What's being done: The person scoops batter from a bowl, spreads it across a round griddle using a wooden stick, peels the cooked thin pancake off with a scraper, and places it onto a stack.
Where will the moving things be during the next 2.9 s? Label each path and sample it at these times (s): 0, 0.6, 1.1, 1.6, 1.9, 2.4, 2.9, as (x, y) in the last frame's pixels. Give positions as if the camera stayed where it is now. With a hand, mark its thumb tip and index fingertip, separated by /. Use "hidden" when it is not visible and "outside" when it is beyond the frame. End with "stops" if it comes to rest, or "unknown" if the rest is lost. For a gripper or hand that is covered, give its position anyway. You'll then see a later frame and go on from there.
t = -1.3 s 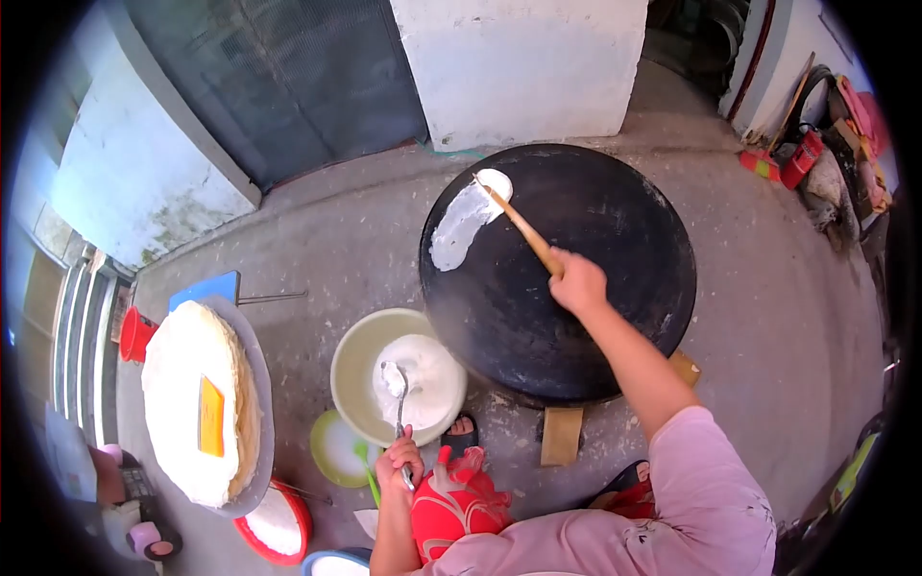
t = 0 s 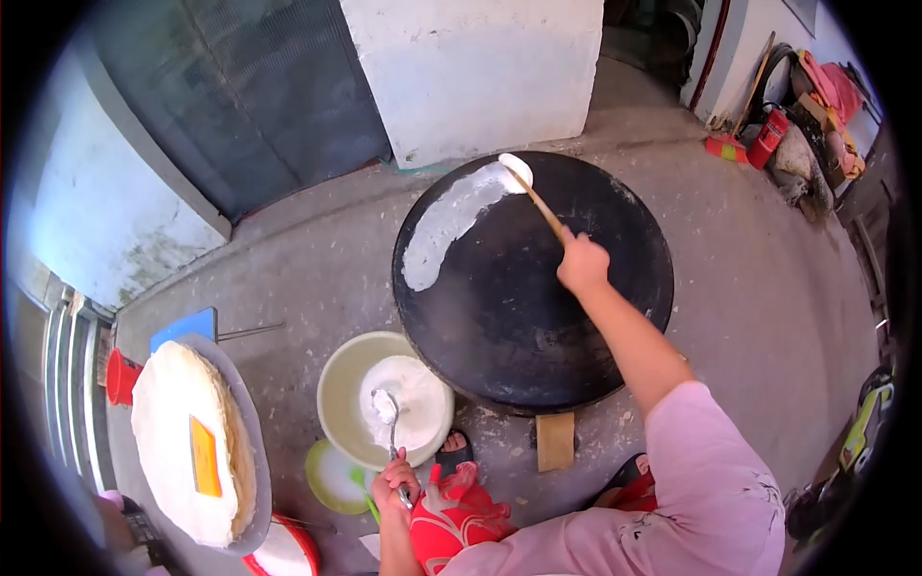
wooden spreading stick: (543, 207) (556, 213) (591, 226) (624, 252) (645, 228) (620, 237) (634, 248)
metal ladle: (393, 439) (394, 438) (389, 439) (383, 445) (357, 462) (382, 461) (384, 462)
left hand: (392, 460)/(400, 451) (395, 459)/(400, 448) (391, 459)/(397, 449) (385, 464)/(391, 454) (358, 475)/(363, 463) (383, 480)/(390, 468) (388, 486)/(400, 474)
right hand: (564, 259)/(564, 238) (567, 254)/(571, 224) (604, 285)/(613, 252) (641, 310)/(651, 284) (662, 260)/(657, 242) (643, 259)/(633, 252) (643, 286)/(640, 275)

